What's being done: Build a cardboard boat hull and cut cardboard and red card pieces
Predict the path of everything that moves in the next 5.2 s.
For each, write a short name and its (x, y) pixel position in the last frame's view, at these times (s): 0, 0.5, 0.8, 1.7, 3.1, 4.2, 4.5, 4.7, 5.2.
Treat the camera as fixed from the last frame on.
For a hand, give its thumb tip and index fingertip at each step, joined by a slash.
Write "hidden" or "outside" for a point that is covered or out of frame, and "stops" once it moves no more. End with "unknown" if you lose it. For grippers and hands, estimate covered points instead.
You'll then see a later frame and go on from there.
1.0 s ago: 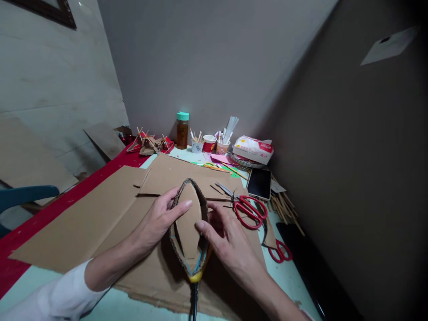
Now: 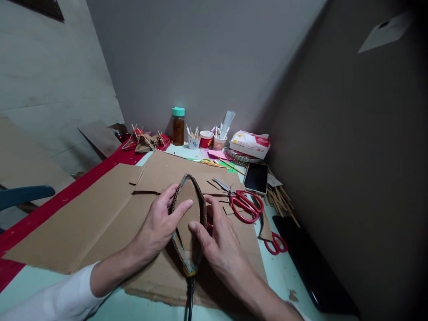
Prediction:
cardboard boat hull: (188, 226) (191, 225) (197, 211) (195, 228) (194, 210) (189, 221) (189, 223) (189, 224) (199, 215)
pointed oval cardboard piece: (188, 217) (190, 216) (198, 200) (198, 218) (195, 203) (191, 210) (189, 216) (189, 217) (200, 209)
left hand: (194, 198)/(192, 192) (198, 197)/(193, 190) (200, 202)/(198, 189) (203, 214)/(204, 195) (185, 207)/(188, 190) (183, 200)/(194, 196) (186, 198)/(197, 199) (188, 200)/(198, 198) (194, 217)/(196, 190)
right hand: (194, 222)/(199, 199) (197, 222)/(200, 200) (200, 210)/(210, 189) (215, 196)/(213, 187) (214, 195)/(223, 182) (213, 206)/(198, 199) (202, 212)/(192, 201) (201, 212)/(191, 201) (210, 200)/(218, 176)

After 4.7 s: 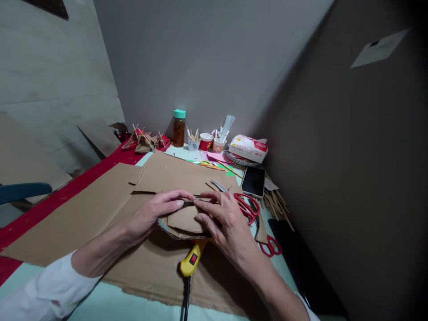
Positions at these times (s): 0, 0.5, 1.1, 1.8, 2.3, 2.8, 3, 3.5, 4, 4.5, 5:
cardboard boat hull: (187, 225) (197, 216) (197, 221) (199, 230) (194, 229) (191, 231) (190, 230) (174, 198) (179, 204) (180, 202) (185, 214)
pointed oval cardboard piece: (187, 218) (198, 211) (198, 211) (200, 224) (194, 227) (192, 223) (190, 222) (172, 193) (177, 203) (180, 202) (185, 214)
left hand: (187, 201)/(196, 200) (193, 218)/(195, 192) (202, 215)/(195, 194) (199, 213)/(198, 204) (198, 214)/(195, 204) (202, 223)/(202, 204) (200, 221)/(200, 206) (184, 196)/(176, 181) (172, 184)/(174, 182) (176, 189)/(174, 182) (178, 214)/(185, 200)
right hand: (199, 214)/(190, 202) (208, 202)/(217, 179) (205, 199)/(207, 183) (204, 199)/(203, 186) (199, 199)/(197, 197) (199, 191)/(193, 201) (195, 190)/(188, 196) (177, 205)/(180, 194) (189, 211)/(188, 192) (195, 206)/(194, 205) (199, 214)/(198, 213)

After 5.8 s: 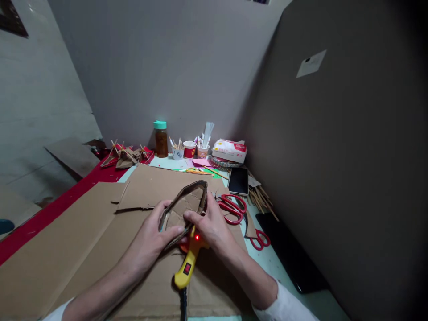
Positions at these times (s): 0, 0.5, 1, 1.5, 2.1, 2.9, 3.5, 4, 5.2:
cardboard boat hull: (183, 214) (183, 217) (185, 222) (182, 222) (186, 213) (174, 211) (170, 219) (172, 232) (182, 260)
pointed oval cardboard piece: (182, 213) (183, 215) (185, 219) (182, 220) (186, 212) (173, 211) (168, 218) (171, 228) (181, 257)
left hand: (186, 222)/(180, 207) (183, 222)/(178, 206) (186, 221)/(180, 205) (187, 223)/(183, 212) (182, 215)/(177, 208) (164, 194)/(155, 189) (166, 201)/(164, 188) (165, 203)/(166, 194) (184, 222)/(187, 209)
right hand: (186, 213)/(189, 193) (188, 210)/(185, 205) (191, 202)/(187, 204) (196, 197)/(196, 208) (203, 194)/(202, 203) (189, 210)/(199, 209) (170, 227)/(179, 223) (175, 228)/(181, 210) (185, 209)/(185, 209)

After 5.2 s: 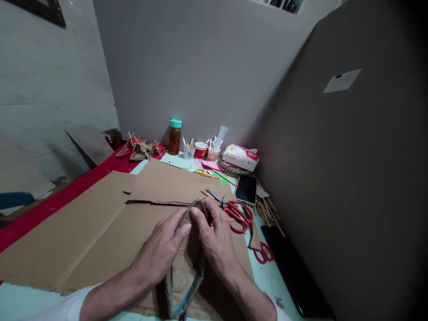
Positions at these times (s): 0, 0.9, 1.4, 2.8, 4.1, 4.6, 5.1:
cardboard boat hull: (187, 259) (182, 255) (181, 247) (185, 242) (168, 199) (172, 201) (173, 200)
pointed oval cardboard piece: (186, 256) (182, 254) (181, 247) (184, 242) (167, 200) (170, 201) (172, 200)
left hand: (192, 222)/(195, 209) (187, 217)/(187, 218) (187, 214)/(187, 217) (183, 211)/(182, 227) (171, 193)/(169, 190) (167, 197)/(164, 191) (177, 202)/(173, 189)
right hand: (195, 210)/(193, 209) (192, 212)/(193, 221) (191, 207)/(192, 216) (190, 208)/(190, 212) (203, 200)/(203, 199) (196, 207)/(193, 210) (186, 208)/(183, 200)

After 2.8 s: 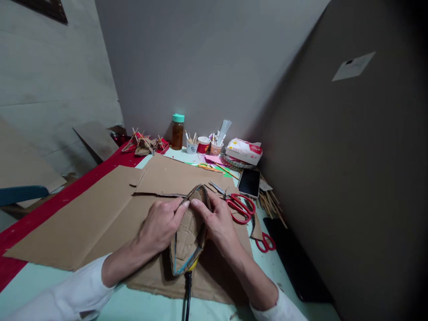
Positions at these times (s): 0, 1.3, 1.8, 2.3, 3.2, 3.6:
cardboard boat hull: (189, 231) (173, 191) (177, 193) (178, 193) (156, 178) (147, 171)
pointed oval cardboard piece: (189, 231) (171, 192) (174, 193) (176, 191) (198, 180) (157, 236)
left hand: (188, 203)/(186, 217) (175, 186)/(174, 183) (172, 189)/(169, 184) (181, 193)/(178, 182) unknown
right hand: (194, 200)/(194, 203) (206, 191)/(206, 191) (200, 198)/(197, 202) (190, 200)/(187, 193) (202, 183)/(204, 187) (179, 220)/(177, 220)

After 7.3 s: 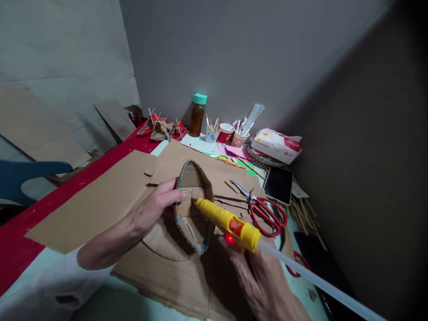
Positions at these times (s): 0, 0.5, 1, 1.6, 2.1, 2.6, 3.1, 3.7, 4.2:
cardboard boat hull: (194, 208) (191, 199) (198, 214) (192, 200) (177, 180) (157, 160) (167, 162) (176, 170) (197, 198)
pointed oval cardboard piece: (167, 240) (167, 240) (167, 240) (167, 240) (167, 240) (167, 240) (167, 240) (208, 201) (201, 196)
yellow hot glue gun: (230, 226) (224, 234) (234, 223) (247, 223) (264, 222) (238, 228) (232, 264) stops
left hand: (188, 196)/(187, 196) (185, 189)/(184, 188) (193, 202)/(196, 201) (187, 191)/(187, 187) (171, 177)/(163, 176) (150, 162)/(150, 160) (155, 164)/(158, 162) (171, 170)/(173, 162) (194, 190)/(198, 178)
right hand: (227, 236)/(220, 237) (223, 243)/(224, 258) (227, 239)/(223, 233) unknown

